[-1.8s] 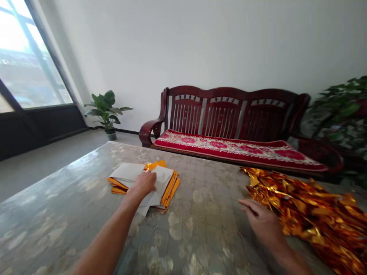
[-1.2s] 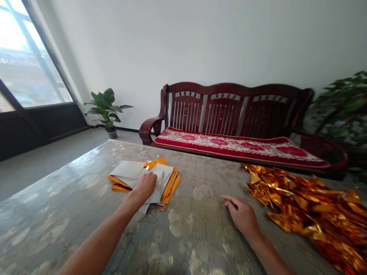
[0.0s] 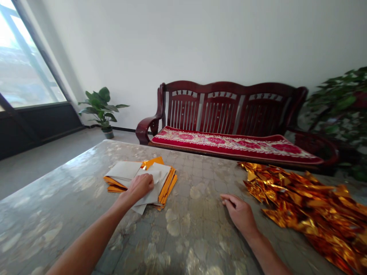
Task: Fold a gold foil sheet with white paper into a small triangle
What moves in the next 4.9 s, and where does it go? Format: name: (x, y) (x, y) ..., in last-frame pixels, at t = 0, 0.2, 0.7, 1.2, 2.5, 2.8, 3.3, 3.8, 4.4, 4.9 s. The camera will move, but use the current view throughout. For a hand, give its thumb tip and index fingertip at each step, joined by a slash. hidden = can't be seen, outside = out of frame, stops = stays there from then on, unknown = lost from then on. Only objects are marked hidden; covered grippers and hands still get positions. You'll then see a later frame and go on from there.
gold foil sheet with white paper backing: (149, 188) (157, 194) (195, 205) (205, 198) stops
left hand: (150, 182)/(150, 186) (160, 187)/(161, 191) (193, 196)/(197, 198) (195, 219)/(198, 204) (197, 203)/(194, 205) (198, 203)/(194, 208) (196, 207)/(193, 208) (196, 204)/(191, 208) (196, 204)/(190, 207) (196, 204)/(190, 205)
right hand: (227, 200)/(220, 197) (225, 201)/(217, 197) (211, 210)/(202, 205) (210, 216)/(209, 213) (214, 207)/(216, 212) (215, 208)/(217, 214) stops

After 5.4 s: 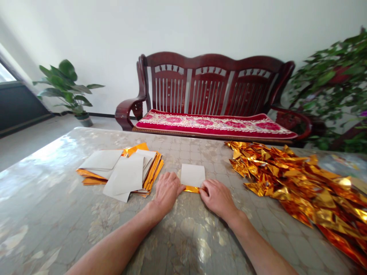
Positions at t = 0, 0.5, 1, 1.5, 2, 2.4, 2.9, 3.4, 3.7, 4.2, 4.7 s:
gold foil sheet with white paper backing: (193, 179) (193, 178) (193, 178) (193, 178) (193, 178) (189, 176) (190, 177) (187, 176) (181, 181) (194, 178) (194, 177)
left hand: (183, 185)/(177, 186) (183, 184)/(178, 184) (189, 195)/(193, 192) (191, 202)/(192, 195) (181, 200)/(185, 198) (185, 198)/(186, 198) (191, 199)/(190, 201) (194, 196)/(201, 188) (194, 191)/(196, 186) (188, 186)/(189, 184) (189, 188)/(187, 191)
right hand: (203, 188)/(204, 192) (203, 189)/(204, 192) (202, 189)/(204, 191) (197, 186)/(200, 179) (205, 186)/(205, 176) (211, 179)/(209, 185) (206, 183)/(206, 182) (207, 181)/(206, 170) (200, 192)/(197, 181) (205, 184)/(200, 183) (198, 191)/(197, 186)

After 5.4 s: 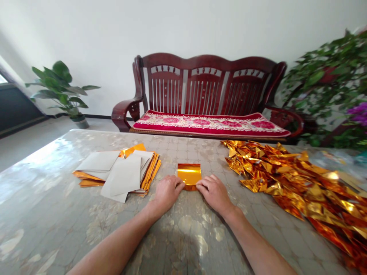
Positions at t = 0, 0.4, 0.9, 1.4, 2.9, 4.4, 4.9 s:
left hand: (183, 183)/(180, 189) (182, 181)/(178, 187) (182, 180)/(177, 186) (183, 181)/(176, 185) (185, 188)/(190, 187) (178, 185)/(184, 180) (178, 179)/(177, 179)
right hand: (197, 184)/(197, 188) (197, 182)/(199, 187) (198, 182)/(198, 186) (198, 181)/(199, 186) (197, 182)/(198, 183) (200, 188)/(195, 189) (191, 191)/(189, 192)

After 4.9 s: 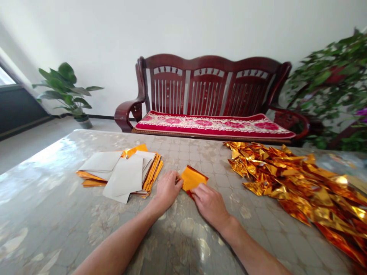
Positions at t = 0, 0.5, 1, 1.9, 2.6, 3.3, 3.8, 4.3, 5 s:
gold foil sheet with white paper backing: (193, 180) (197, 182) (201, 180) (193, 180) stops
left hand: (180, 180)/(179, 181) (184, 185)/(182, 168) (188, 192)/(198, 183) (186, 187)/(188, 186) (188, 186)/(184, 190) (186, 184)/(180, 187) (185, 186)/(180, 184) (189, 197)/(191, 195) (182, 198)/(189, 190)
right hand: (193, 193)/(191, 194) (197, 190)/(195, 187) (197, 192)/(195, 187) (197, 190)/(196, 190) (200, 189)/(198, 190) (201, 187)/(200, 188) (200, 187)/(200, 187) (197, 195)/(193, 192) (210, 197)/(203, 196)

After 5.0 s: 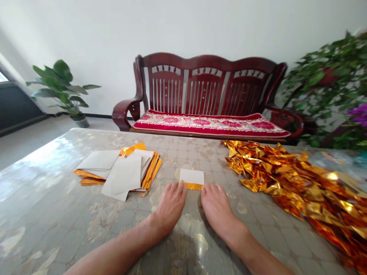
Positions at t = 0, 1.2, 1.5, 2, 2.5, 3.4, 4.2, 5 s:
gold foil sheet with white paper backing: (192, 180) (187, 195) (187, 196) (187, 196) (187, 196) (186, 196) (193, 188) (191, 185)
left hand: (181, 195)/(187, 187) (181, 183)/(190, 172) (181, 184)/(191, 173) (181, 184)/(191, 173) (181, 183)/(191, 173) (182, 183)/(191, 173) (188, 192)/(194, 187) (182, 188)/(189, 184)
right hand: (207, 194)/(201, 193) (193, 191)/(186, 189) (192, 191)/(185, 188) (193, 192)/(184, 189) (192, 192)/(184, 190) (190, 194)/(184, 191) (199, 191)/(194, 188) (194, 190)/(195, 187)

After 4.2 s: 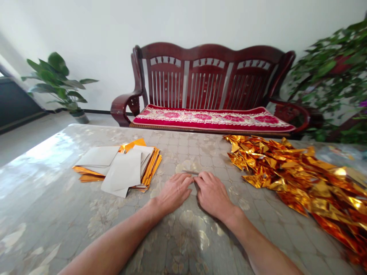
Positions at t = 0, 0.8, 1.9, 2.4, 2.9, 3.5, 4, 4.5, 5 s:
left hand: (189, 189)/(195, 183) (182, 184)/(190, 181) (188, 178)/(188, 181) (186, 177)/(187, 180) (185, 176)/(184, 179) (183, 175)/(181, 177) stops
right hand: (200, 187)/(195, 184) (195, 186)/(196, 183) (204, 176)/(202, 179) (206, 179)/(204, 181) stops

